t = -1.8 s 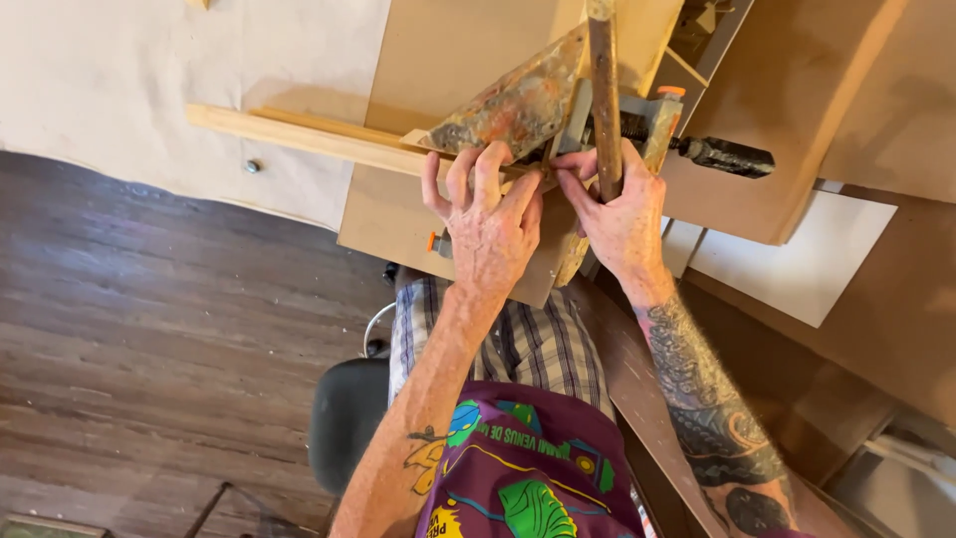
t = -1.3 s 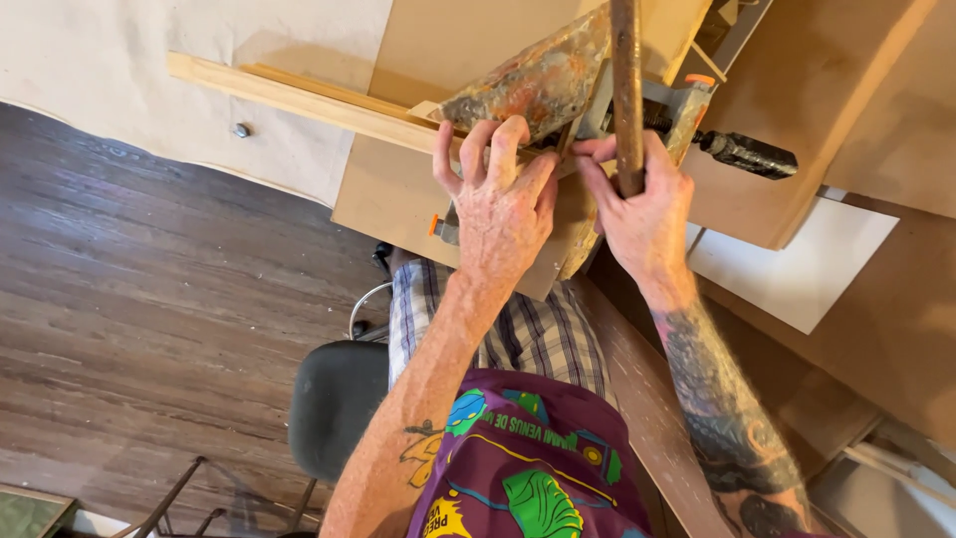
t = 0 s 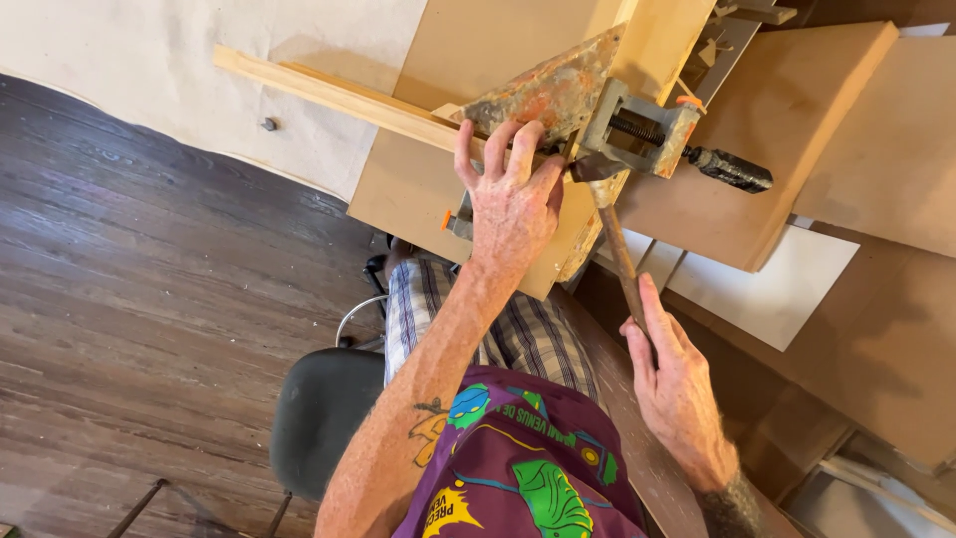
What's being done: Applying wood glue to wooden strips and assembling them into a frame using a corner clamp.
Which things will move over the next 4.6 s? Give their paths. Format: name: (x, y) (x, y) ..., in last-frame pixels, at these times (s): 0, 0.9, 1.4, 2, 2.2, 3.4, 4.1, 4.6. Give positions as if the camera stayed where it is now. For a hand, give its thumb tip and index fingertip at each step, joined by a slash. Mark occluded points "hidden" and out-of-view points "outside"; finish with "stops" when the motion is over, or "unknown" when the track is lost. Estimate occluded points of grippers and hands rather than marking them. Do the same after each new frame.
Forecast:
wooden-handled hammer: (612, 232) (752, 265) (696, 288) (602, 234) (648, 221) (611, 231) (207, 183) (130, 45)
left hand: (549, 164)/(555, 168) (556, 187)/(552, 82) (542, 179)/(549, 73) (545, 180)/(557, 71) (547, 181)/(560, 70) (544, 182)/(563, 69) (277, 208)/(274, 188) (176, 106)/(128, 74)
right hand: (633, 334)/(646, 280) (713, 387)/(722, 341) (673, 396)/(672, 371) (607, 326)/(618, 302) (630, 335)/(643, 303) (619, 316)/(624, 299) (427, 374)/(404, 329) (702, 204)/(730, 155)

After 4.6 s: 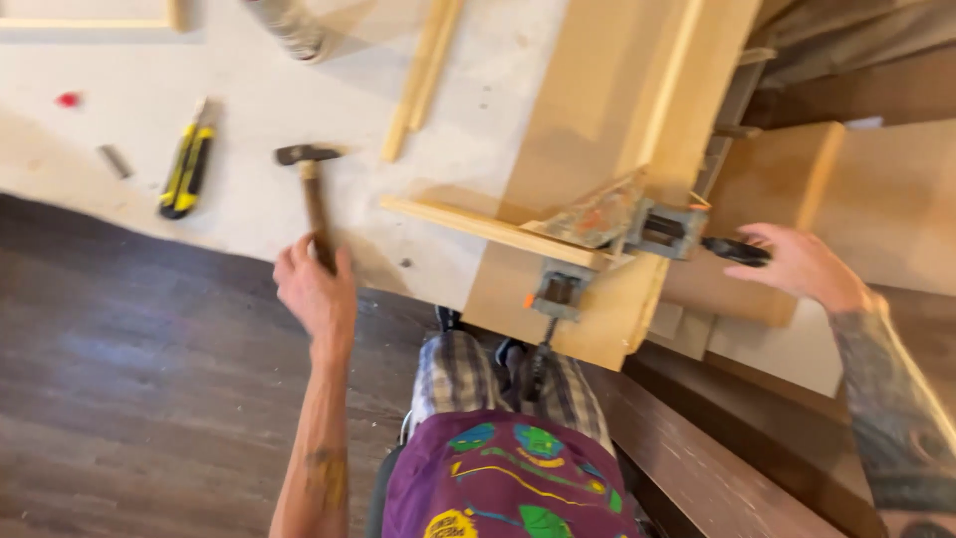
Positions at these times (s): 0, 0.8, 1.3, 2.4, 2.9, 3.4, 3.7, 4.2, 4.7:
paint-stained triangular plate: (600, 214) (600, 214) (600, 214) (600, 214) (600, 214) (607, 208) (553, 150) (544, 159) (544, 159)
L-shaped joined wooden strips: (672, 75) (672, 75) (672, 75) (672, 75) (672, 75) (672, 75) (672, 75) (707, 105) (770, 193)
left hand: (340, 251)/(310, 235) (561, 382)/(540, 390) (556, 380)/(534, 382) (519, 359)/(510, 369) (566, 248)/(554, 207) (596, 251)/(581, 189) (544, 197)/(530, 141) (598, 244)/(622, 217) (732, 231)/(771, 154)
right hand: (728, 272)/(739, 233) (716, 251)/(732, 248) (735, 240)/(722, 246) (722, 270)/(752, 244) (733, 249)/(730, 249) (734, 251)/(734, 249) (718, 205)/(721, 200) (663, 149)/(678, 139) (774, 265)/(769, 183)

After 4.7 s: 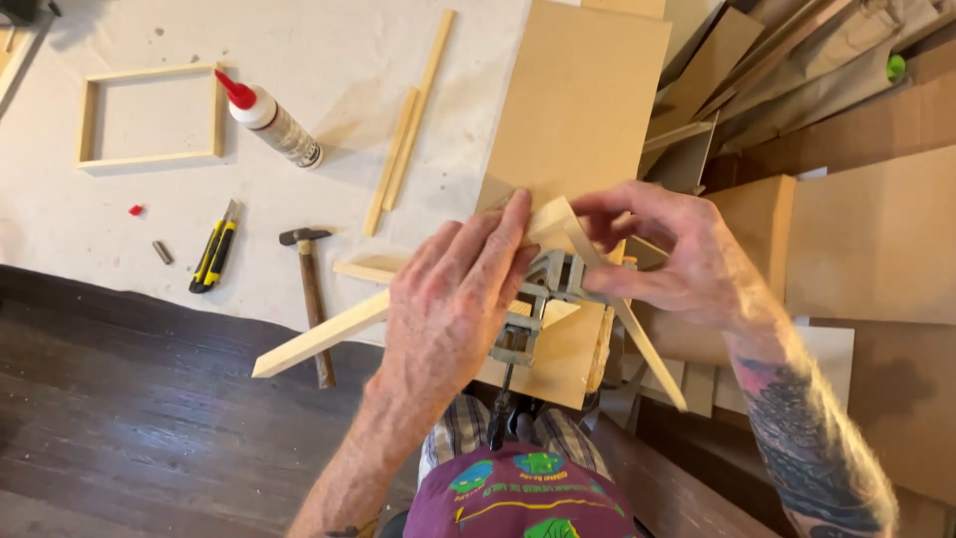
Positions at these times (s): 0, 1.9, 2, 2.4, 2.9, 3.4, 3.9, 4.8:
yellow and black utility knife: (215, 251) (215, 251) (215, 251) (215, 251) (215, 251) (261, 254) (641, 378) (550, 362)
L-shaped joined wooden strips: (560, 224) (207, 293) (213, 276) (247, 225) (234, 223) stops
left hand: (530, 252)/(520, 195) (176, 430)/(164, 423) (204, 402)/(196, 396) (243, 340)/(238, 337) (209, 288)/(177, 271) (220, 262)/(222, 254) (511, 340)/(510, 300) (510, 336)/(507, 310)

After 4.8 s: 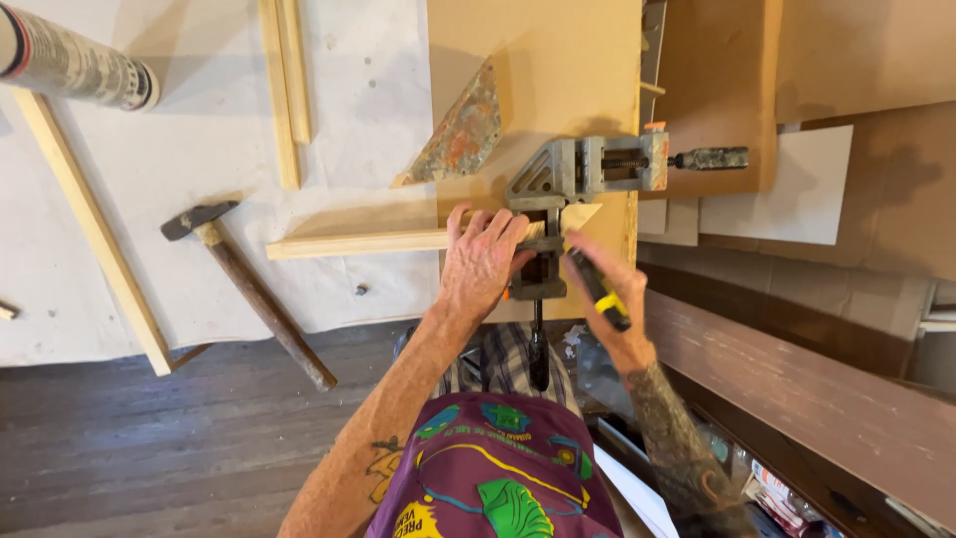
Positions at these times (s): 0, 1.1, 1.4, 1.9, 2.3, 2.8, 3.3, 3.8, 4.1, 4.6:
yellow and black utility knife: (596, 287) (596, 297) (618, 284) (615, 271) (659, 280) (579, 325) (404, 390) (281, 399) (249, 344) (187, 310)
left hand: (528, 258)/(518, 232) (528, 255)/(516, 235) (527, 255)/(515, 233) (528, 253)/(517, 231) (530, 252)/(524, 219) (491, 346)/(482, 346) (303, 426)/(314, 422) (251, 482)/(235, 456) (248, 468)/(253, 448) (232, 252)/(213, 238)
right hand: (560, 262)/(562, 238) (557, 270)/(559, 248) (585, 255)/(588, 233) (593, 244)/(596, 222) (605, 259)/(615, 243) (549, 326)/(538, 306) (374, 401)/(360, 383) (257, 436)/(236, 412) (234, 324)/(211, 326) (266, 324)/(237, 292)

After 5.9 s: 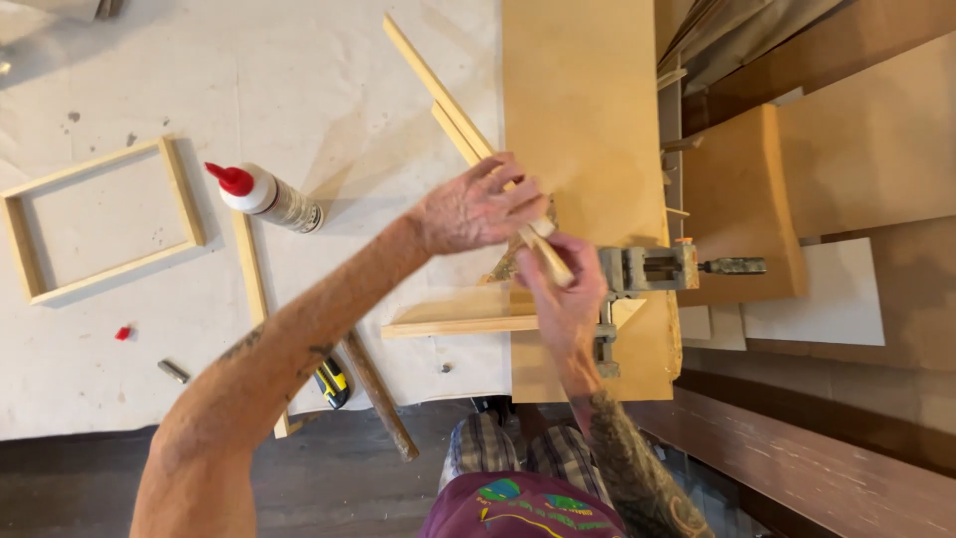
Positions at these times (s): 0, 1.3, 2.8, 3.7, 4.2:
pair of loose wooden strips: (478, 152) (530, 326) (454, 455) (399, 480) (350, 469)
left hand: (523, 212)/(534, 205) (513, 531)/(480, 513) (577, 395)/(554, 385) (503, 415)/(479, 404) (444, 412)/(421, 394)
right hand: (522, 252)/(548, 236) (553, 233)/(567, 208) (563, 364)/(567, 351) (488, 401)/(505, 378) (433, 395)/(454, 373)

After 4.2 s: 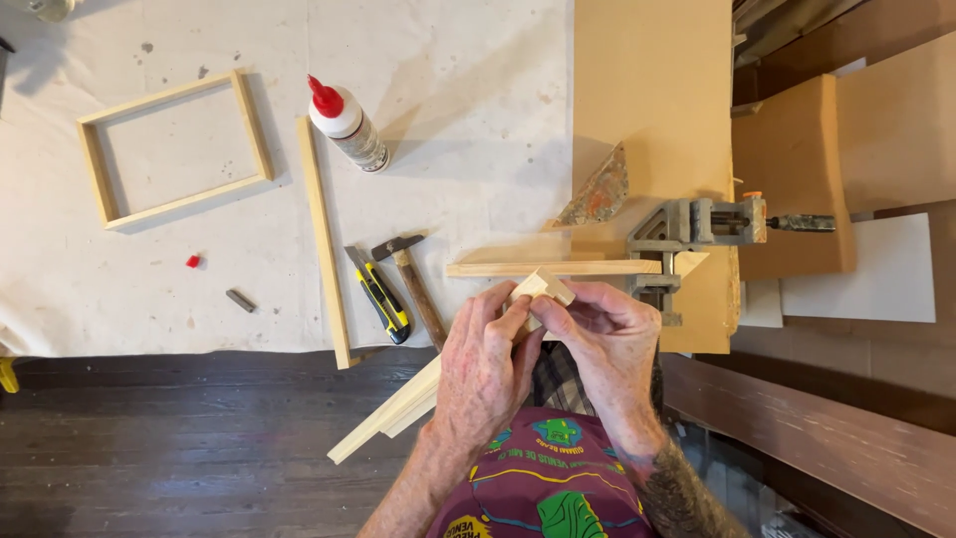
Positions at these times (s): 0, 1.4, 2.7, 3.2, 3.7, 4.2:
white glue bottle with red nozzle: (350, 129) (350, 129) (495, 91) (637, 198) (637, 156) (652, 161)
pair of loose wooden strips: (433, 381) (387, 382) (312, 458) (358, 412) (385, 416) (385, 425)
left hand: (541, 321)/(525, 298) (472, 307)/(454, 290) (393, 366)/(373, 344) (464, 342)/(444, 316) (502, 368)/(486, 338) (512, 381)/(499, 352)
right hand: (530, 305)/(546, 288) (471, 288)/(481, 271) (500, 58)/(486, 65) outside (669, 158)/(596, 131) (673, 155)/(604, 134)

